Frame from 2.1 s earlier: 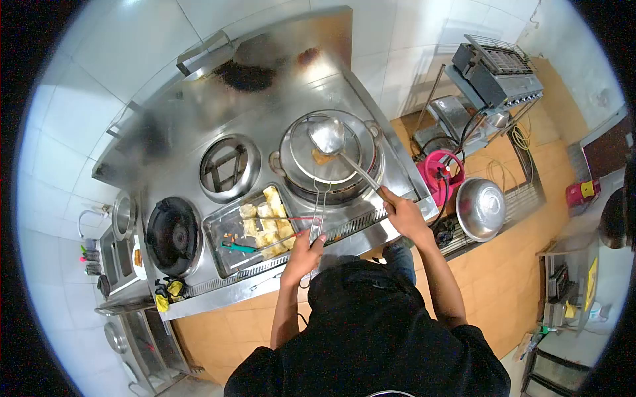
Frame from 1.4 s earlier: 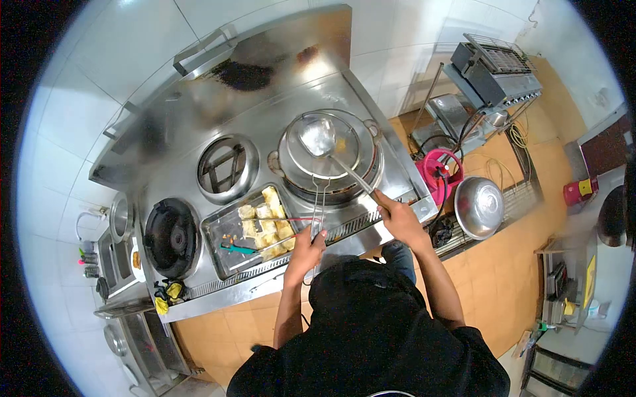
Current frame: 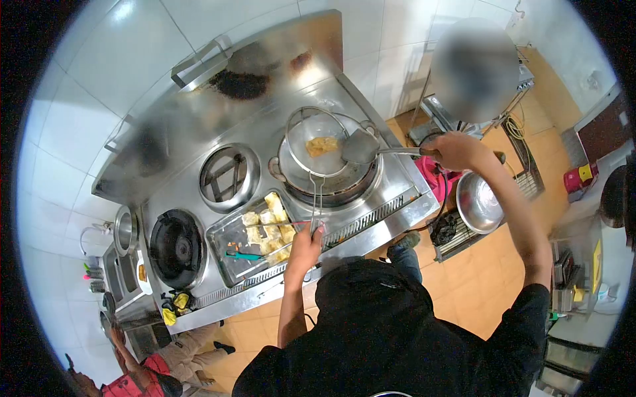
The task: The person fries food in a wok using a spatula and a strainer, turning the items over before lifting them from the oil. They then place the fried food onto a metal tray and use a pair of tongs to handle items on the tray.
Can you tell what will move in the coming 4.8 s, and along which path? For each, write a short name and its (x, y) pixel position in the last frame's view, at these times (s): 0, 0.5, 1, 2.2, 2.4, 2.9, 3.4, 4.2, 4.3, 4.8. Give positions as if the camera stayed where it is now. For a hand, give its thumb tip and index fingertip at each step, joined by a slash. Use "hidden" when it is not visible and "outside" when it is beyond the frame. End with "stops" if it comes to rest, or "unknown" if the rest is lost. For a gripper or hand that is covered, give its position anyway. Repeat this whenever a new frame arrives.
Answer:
wire mesh strainer: (317, 147) (326, 151) (327, 155) (332, 145) (338, 145) (330, 141) (328, 150) (332, 146) (333, 147) (337, 150)
wooden-handled metal spatula: (385, 151) (382, 163) (374, 157) (368, 153) (361, 158) (357, 154) (349, 161) (330, 160) stops
golden fried food piece: (322, 146) (332, 151) (338, 148) (340, 124) (336, 126) (345, 129) (339, 142) (327, 139) (331, 141) (337, 142)
left hand: (321, 227)/(318, 225) (325, 229)/(322, 228) (326, 232)/(325, 235) (328, 217)/(328, 222) (330, 216)/(328, 222) (312, 209)/(322, 222) (309, 211)/(321, 224) (314, 210)/(324, 222) stops
right hand: (436, 154)/(426, 149) (433, 150)/(433, 152) (427, 153)/(415, 153) (405, 191)/(402, 177) (396, 198)/(393, 184) (386, 203)/(384, 184) (381, 208)/(377, 187) (361, 204)/(356, 187) (359, 203)/(355, 188) (357, 208)/(354, 191)

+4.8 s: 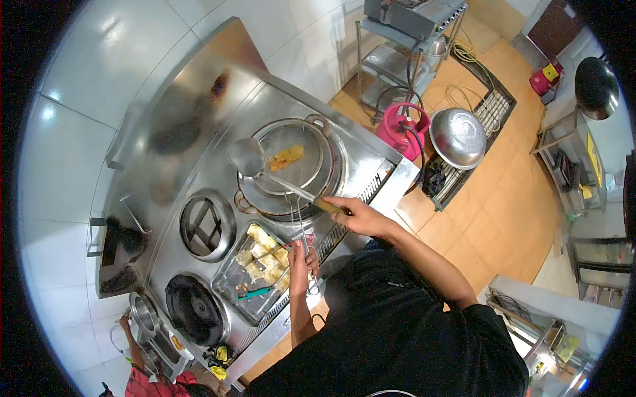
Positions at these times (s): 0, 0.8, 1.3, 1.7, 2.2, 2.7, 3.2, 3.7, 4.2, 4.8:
wooden-handled metal spatula: (281, 182) (295, 174) (298, 180) (301, 181) (307, 176) (303, 171) (297, 172) (298, 180) (301, 176) (296, 180)
golden fried food piece: (286, 157) (287, 157) (291, 155) (291, 156) (298, 152) (295, 150) (290, 148) (292, 150) (293, 147) (288, 151)
left hand: (297, 237)/(311, 242) (300, 239)/(314, 244) (300, 239)/(315, 243) (300, 238)/(316, 242) (300, 237)/(317, 240) (304, 237)/(315, 241) (308, 242)/(313, 241) stops
right hand: (333, 217)/(323, 200) (337, 218)/(334, 199) (343, 222)/(337, 203) (348, 219)/(340, 198) (356, 217)/(346, 197) (350, 214)/(342, 194) (349, 212)/(340, 190) (354, 217)/(344, 194) stops

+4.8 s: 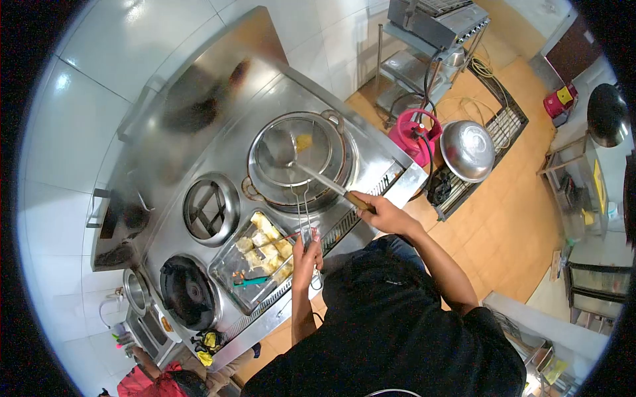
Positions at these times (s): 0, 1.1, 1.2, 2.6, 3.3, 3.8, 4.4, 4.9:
wire mesh strainer: (295, 157) (293, 167) (291, 167) (284, 174) (281, 177) (288, 171) (285, 171) (286, 175)
wooden-handled metal spatula: (307, 171) (311, 171) (315, 168) (303, 197) (297, 199) (306, 181) (307, 171) (300, 194)
golden fried food piece: (302, 142) (299, 151) (292, 157) (289, 160) (283, 162) (294, 154) (286, 160) (286, 161)
left hand: (317, 235)/(318, 235) (319, 244)/(317, 247) (320, 246)/(318, 249) (318, 250)/(315, 249) (310, 248)/(317, 253) (315, 247)/(321, 252) stops
right hand: (360, 212)/(352, 191) (365, 210)/(357, 189) (366, 208)/(359, 187) (360, 225)/(350, 206) (354, 222)/(345, 205) (360, 207)/(353, 189) (363, 204)/(357, 186) (357, 216)/(346, 199)

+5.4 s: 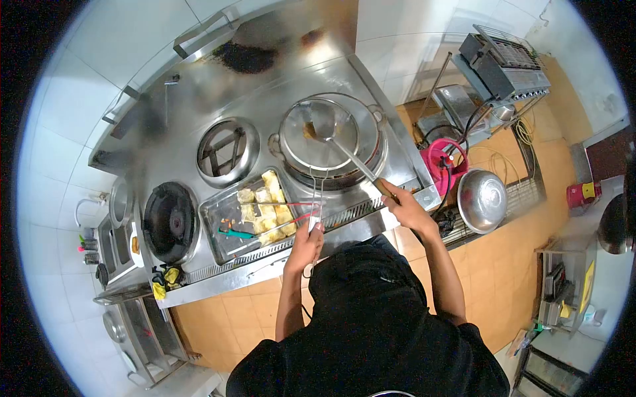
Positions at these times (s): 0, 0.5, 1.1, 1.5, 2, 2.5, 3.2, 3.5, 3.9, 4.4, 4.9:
wooden-handled metal spatula: (344, 150) (332, 157) (330, 162) (341, 154) (349, 154) (342, 154) (344, 154) (344, 151) (342, 154) (339, 155) (337, 157)
golden fried food piece: (316, 130) (332, 130) (328, 129) (322, 129) (315, 130) (337, 129) (337, 131) (333, 131) (334, 131) (330, 132) (329, 133)
right hand: (383, 196)/(382, 180) (377, 206)/(375, 191) (373, 209)/(371, 193) (377, 203)/(377, 187) (382, 202)/(382, 183) (380, 200)/(379, 181) (382, 200)/(380, 181) (383, 199)/(381, 180) (380, 199)/(379, 180) (378, 198)/(377, 181) (375, 200)/(373, 183)

